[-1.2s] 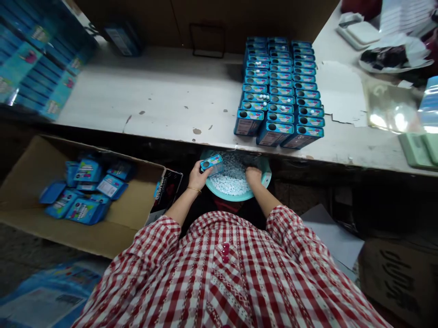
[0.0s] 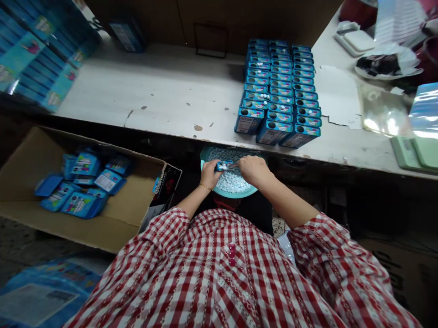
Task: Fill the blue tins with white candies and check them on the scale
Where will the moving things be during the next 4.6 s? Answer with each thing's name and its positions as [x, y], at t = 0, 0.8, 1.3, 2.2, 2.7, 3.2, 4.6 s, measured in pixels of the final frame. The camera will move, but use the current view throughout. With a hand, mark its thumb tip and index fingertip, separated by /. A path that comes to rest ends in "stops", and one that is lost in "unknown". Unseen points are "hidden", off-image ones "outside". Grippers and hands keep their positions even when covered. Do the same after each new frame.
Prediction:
metal scoop: [233, 166] [231, 168] [231, 166] [226, 172] [229, 166] [241, 157] [241, 174]
blue candy tin: [220, 167] [204, 162] [217, 166] [202, 163] [214, 166] [216, 161] [250, 127]
left hand: [223, 171]/[223, 163] [205, 165]/[200, 158] [220, 169]/[220, 161] [203, 166]/[198, 159] [217, 169]/[216, 161] [217, 164]/[213, 155] [153, 143]/[141, 133]
right hand: [245, 166]/[242, 168] [243, 174]/[238, 171] [247, 167]/[241, 168] [237, 175]/[234, 174] [247, 168]/[239, 168] [261, 162]/[252, 160] [250, 177]/[247, 175]

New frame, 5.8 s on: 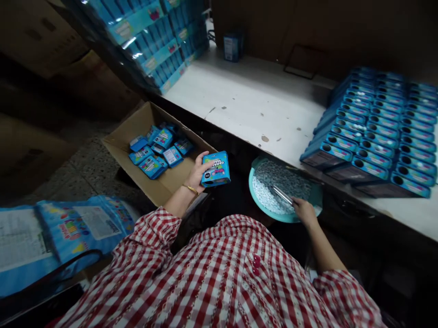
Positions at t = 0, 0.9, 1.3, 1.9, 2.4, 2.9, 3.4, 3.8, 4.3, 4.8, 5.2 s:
metal scoop: [283, 196] [268, 187] [283, 186] [291, 189] [296, 198] [272, 187] [288, 185] [291, 183] [271, 190] [287, 184] [290, 182]
blue candy tin: [215, 169] [228, 214] [256, 181] [272, 185] [268, 177] [257, 169] [268, 180] [271, 179] [260, 171] [264, 173] [272, 180]
left hand: [216, 162]/[210, 153] [226, 224]/[232, 209] [255, 189]/[251, 177] [272, 190]/[273, 182] [267, 183]/[265, 174] [259, 176]/[255, 167] [268, 185]/[269, 176] [268, 184]/[269, 175] [261, 178]/[258, 169] [262, 178]/[262, 170] [268, 185]/[271, 175]
right hand: [294, 203]/[289, 199] [272, 192]/[268, 188] [294, 198]/[287, 190] [308, 196]/[299, 191] [310, 205]/[301, 203] [282, 196]/[277, 192] [306, 193]/[296, 190] [308, 189]/[299, 190] [280, 196]/[274, 191] [300, 195]/[292, 188] [307, 190]/[297, 190]

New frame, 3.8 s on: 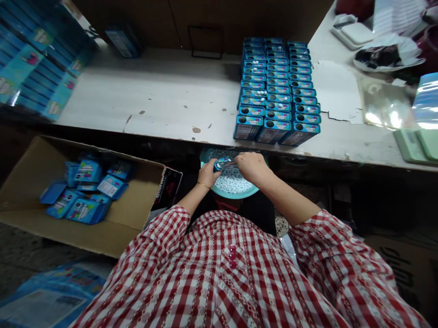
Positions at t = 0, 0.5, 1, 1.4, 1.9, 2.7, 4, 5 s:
metal scoop: [230, 162] [228, 173] [234, 163] [228, 162] [234, 173] [232, 164] hidden [245, 173]
blue candy tin: [220, 164] [206, 162] [211, 161] [220, 165] [209, 162] [217, 163] [208, 164] [215, 166]
left hand: [219, 170]/[218, 162] [208, 168]/[203, 161] [210, 168]/[208, 160] [218, 171]/[219, 161] [209, 169]/[206, 161] [216, 170]/[216, 161] [208, 170]/[205, 161] [209, 172]/[213, 162]
right hand: [243, 162]/[240, 165] [237, 176]/[232, 173] [247, 168]/[239, 165] [241, 163]/[237, 166] [244, 174]/[240, 173] [247, 167]/[239, 167] unknown

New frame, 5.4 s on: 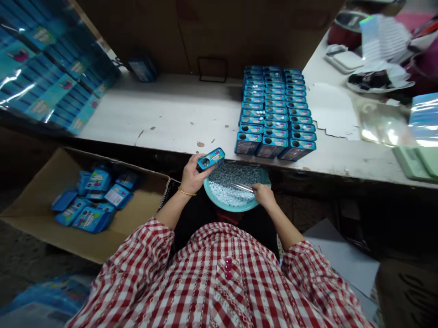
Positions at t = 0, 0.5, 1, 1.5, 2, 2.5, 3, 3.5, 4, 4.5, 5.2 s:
metal scoop: [243, 188] [239, 188] [243, 190] [244, 190] [245, 189] [228, 186] [232, 182] [241, 180] [247, 178] [232, 184] [234, 177]
blue candy tin: [211, 159] [219, 129] stops
blue candy tin: [118, 196] [118, 196] [122, 191] [127, 186] [196, 208] [202, 225] [208, 202] [223, 183] [221, 180] [210, 176] [218, 178]
left hand: [213, 167]/[208, 156] [201, 134]/[193, 118] unknown
right hand: [255, 190]/[249, 189] [250, 192]/[245, 190] [251, 193]/[250, 193] [253, 191]/[249, 190] [256, 190]/[252, 190] [234, 190]/[231, 189] [242, 187]/[236, 185] [257, 182]/[249, 182] [261, 179]/[257, 180] [237, 187]/[233, 187] [250, 177]/[242, 177]

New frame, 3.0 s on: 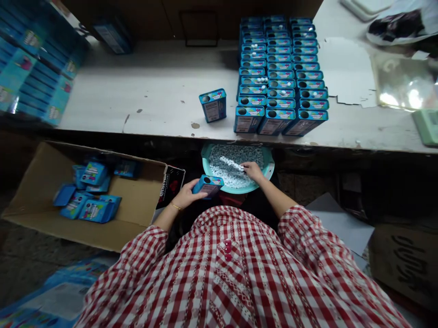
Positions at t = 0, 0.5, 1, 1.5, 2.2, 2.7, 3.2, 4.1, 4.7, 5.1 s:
metal scoop: [233, 164] [242, 161] [248, 159] [233, 166] [235, 158] [235, 159] [230, 168] [232, 157] [234, 156] [235, 170]
blue candy tin: [209, 186] [223, 166] [220, 163] [209, 159] [218, 161] [218, 162] [211, 158] [218, 160] [218, 160] [210, 161]
left hand: [208, 194]/[208, 182] [225, 173]/[224, 162] [219, 170]/[215, 161] [210, 166]/[204, 159] [218, 167]/[219, 158] [218, 168]/[218, 159] [213, 166]/[206, 158] [217, 167]/[217, 158] [219, 167]/[218, 158] [211, 168]/[205, 159]
right hand: [243, 169]/[237, 167] [260, 161]/[251, 163] [264, 158]/[259, 160] [238, 169]/[234, 169] [252, 157]/[243, 158] [251, 156]/[246, 158] [238, 173]/[232, 171] [248, 157]/[242, 159] [250, 158]/[245, 161] [246, 172]/[242, 172]

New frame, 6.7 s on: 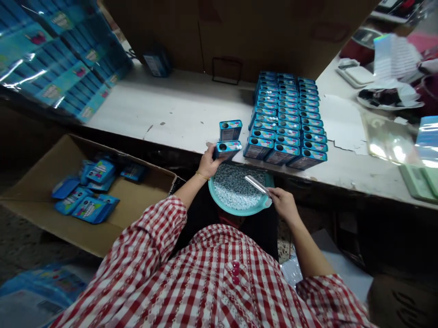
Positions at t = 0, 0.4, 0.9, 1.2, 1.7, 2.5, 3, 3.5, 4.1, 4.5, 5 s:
metal scoop: [257, 185] [249, 194] [245, 194] [244, 197] [248, 190] [232, 185] [246, 182] [244, 181] [232, 189] [243, 179] [238, 177]
blue candy tin: [227, 150] [234, 137] stops
blue candy tin: [133, 172] [133, 172] [134, 172] [138, 172] [158, 171] [209, 204] [230, 186] [229, 185] [212, 181] [221, 179] [228, 183]
left hand: [223, 158]/[220, 147] [228, 146]/[224, 133] [131, 168]/[122, 169] [142, 174]/[127, 172] [159, 177]/[145, 166] [209, 221]/[212, 193] [233, 197]/[229, 175] [231, 195]/[226, 176] [221, 189]/[207, 170] [226, 189]/[216, 168] [230, 191]/[224, 172]
right hand: [270, 193]/[263, 190] [259, 201]/[254, 199] [254, 199]/[253, 199] [252, 202]/[251, 202] [260, 194]/[255, 193] [239, 191]/[236, 187] [261, 185]/[254, 183] [256, 181]/[252, 182] [236, 192]/[234, 190] [254, 186]/[247, 183] [248, 178]/[245, 178]

